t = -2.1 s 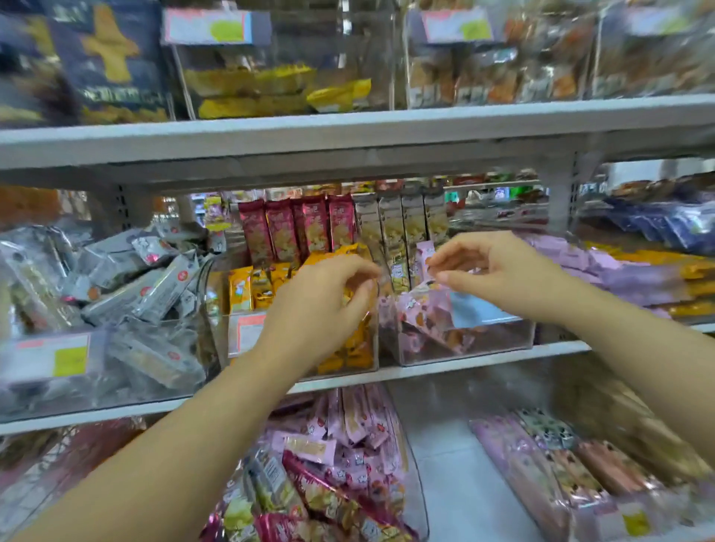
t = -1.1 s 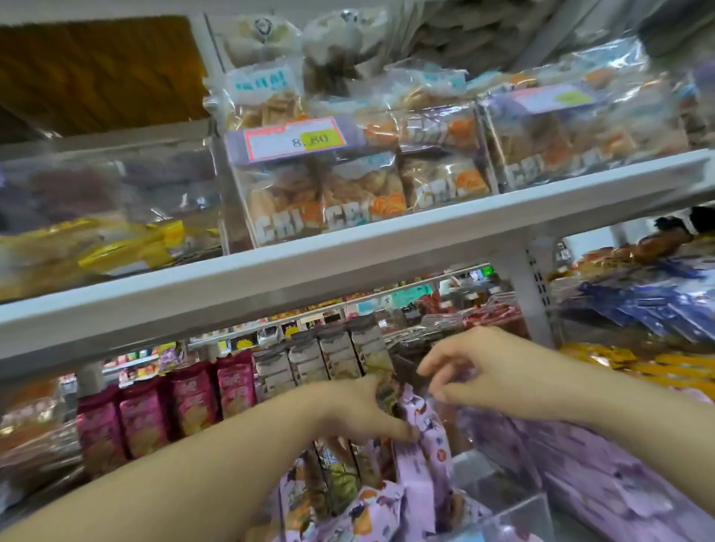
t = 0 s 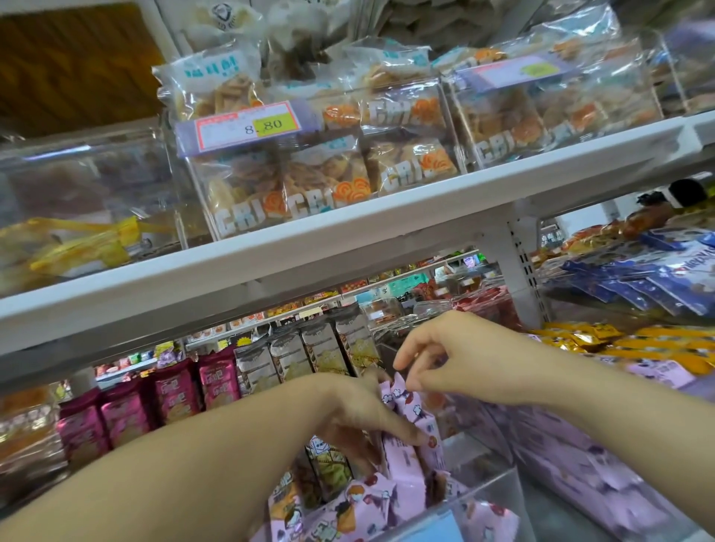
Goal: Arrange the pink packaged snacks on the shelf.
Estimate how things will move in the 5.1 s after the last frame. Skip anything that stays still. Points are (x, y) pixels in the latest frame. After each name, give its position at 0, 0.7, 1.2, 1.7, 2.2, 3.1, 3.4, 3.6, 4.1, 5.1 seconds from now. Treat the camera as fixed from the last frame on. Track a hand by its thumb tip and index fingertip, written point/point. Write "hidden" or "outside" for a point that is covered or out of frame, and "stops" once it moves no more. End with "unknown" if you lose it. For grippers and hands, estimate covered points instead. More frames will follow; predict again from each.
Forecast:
bunch of pink snack packets: (409, 441) (413, 448) (390, 427) (273, 371) hidden outside outside outside outside outside
left hand: (425, 446)/(394, 380) (436, 447)/(422, 391) (413, 417)/(405, 364) (332, 376)/(322, 268) unknown
right hand: (412, 372)/(388, 374) (413, 370)/(385, 372) (403, 386)/(388, 355) (314, 380)/(280, 283) outside outside outside outside outside outside

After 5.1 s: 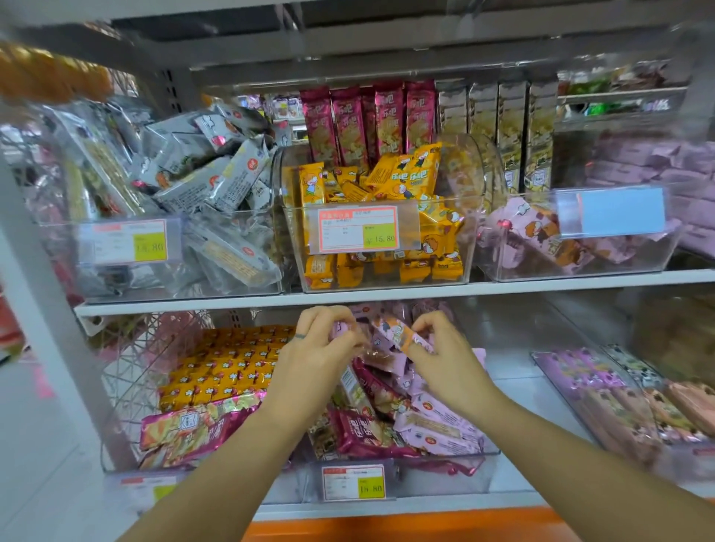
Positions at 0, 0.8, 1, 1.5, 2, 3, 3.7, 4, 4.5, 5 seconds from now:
pair of pink cartoon snack packets: hidden hidden hidden hidden hidden (484, 190) (487, 190) (490, 185) (566, 55) outside
left hand: (351, 354)/(355, 341) (353, 339)/(321, 316) (347, 341)/(333, 313) (495, 248)/(503, 233) (496, 129)/(501, 122) (496, 104)/(504, 129) (487, 112)/(503, 130) (488, 111)/(503, 127) (530, 108)/(518, 83) (522, 118)/(561, 38)
right hand: (405, 337)/(411, 336) (391, 340)/(382, 316) (399, 342)/(387, 327) (534, 236)/(540, 222) (512, 158)/(501, 122) (480, 210)/(458, 180) (492, 214)/(490, 188) (496, 213)/(480, 200) (531, 91)/(534, 71) (592, 35)/(525, 37)

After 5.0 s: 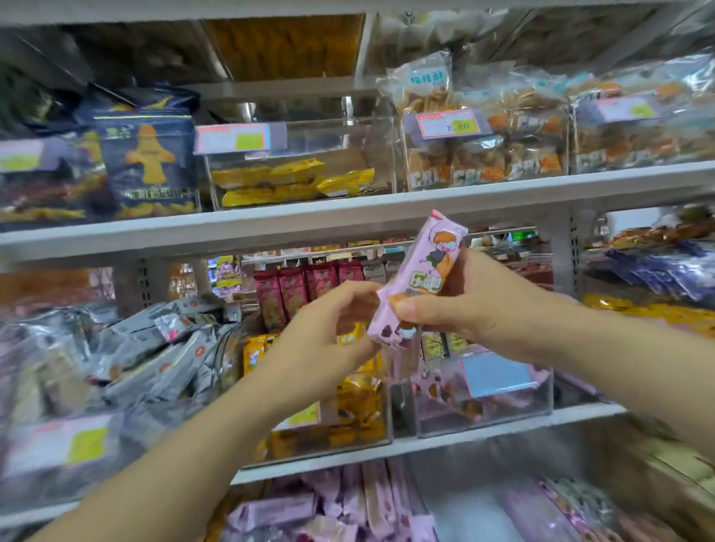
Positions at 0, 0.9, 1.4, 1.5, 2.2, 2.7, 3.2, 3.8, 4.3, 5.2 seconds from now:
pair of pink cartoon snack packets: (416, 285) outside outside outside outside (386, 534) outside hidden hidden hidden
small bunch of pink snack packets: hidden hidden hidden hidden hidden hidden hidden (529, 375) (524, 368) (481, 279)
left hand: (386, 338)/(400, 291) outside/(337, 510) outside/(356, 520) outside outside outside (408, 426)/(419, 416) (494, 342)/(500, 327) (504, 368)/(524, 367) (482, 299)/(494, 273)
right hand: (398, 314)/(379, 290) outside outside outside outside outside (452, 410)/(446, 406) (524, 311)/(515, 295) (519, 318)/(511, 309) (476, 303)/(475, 269)

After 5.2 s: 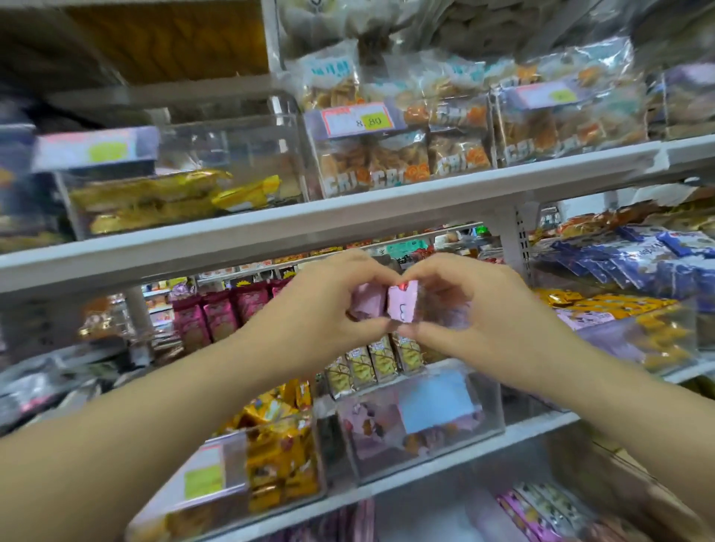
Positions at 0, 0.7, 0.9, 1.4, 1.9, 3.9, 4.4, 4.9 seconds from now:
small bunch of pink snack packets: (391, 302) outside outside outside outside hidden hidden hidden
stack of two pink snack bars: hidden hidden hidden hidden (412, 423) (384, 395) (383, 393) (380, 384)
left hand: (401, 322)/(413, 289) outside outside outside outside/(250, 537) unknown
right hand: (393, 329)/(389, 288) outside outside outside/(333, 532) outside/(320, 539) (399, 404)/(381, 395) (407, 405)/(385, 394) (399, 400)/(365, 367)

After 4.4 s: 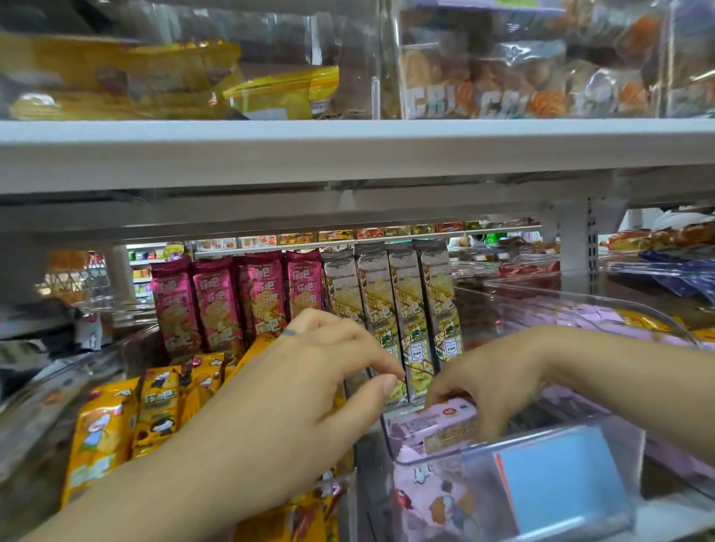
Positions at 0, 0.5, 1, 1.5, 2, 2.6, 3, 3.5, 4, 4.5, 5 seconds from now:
stack of two pink snack bars: (436, 427) (428, 411) (447, 330) outside outside outside outside outside outside outside outside
left hand: (409, 369)/(407, 372) (400, 375)/(402, 383) (404, 371)/(411, 347) unknown
right hand: (470, 450)/(435, 428) (455, 438)/(404, 382) (486, 353)/(428, 291) unknown

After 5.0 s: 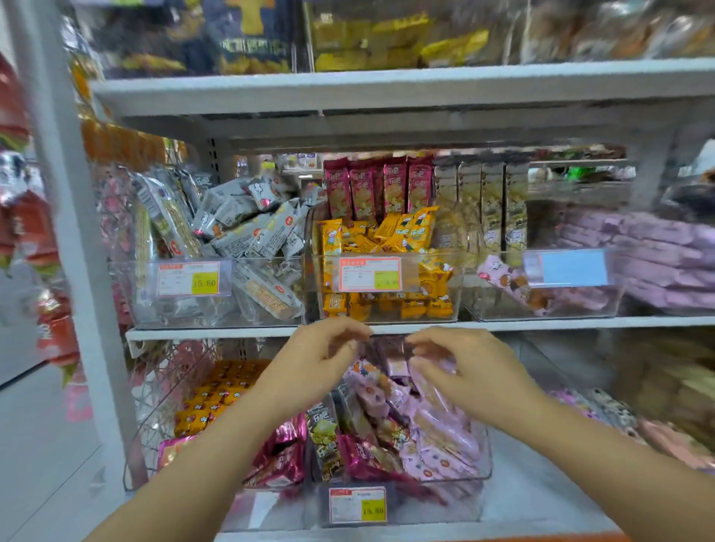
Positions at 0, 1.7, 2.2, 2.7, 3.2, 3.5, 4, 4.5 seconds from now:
pair of pink cartoon snack packets: (514, 283) hidden (539, 229) (532, 223) (420, 399) (423, 422) (422, 429) (457, 382)

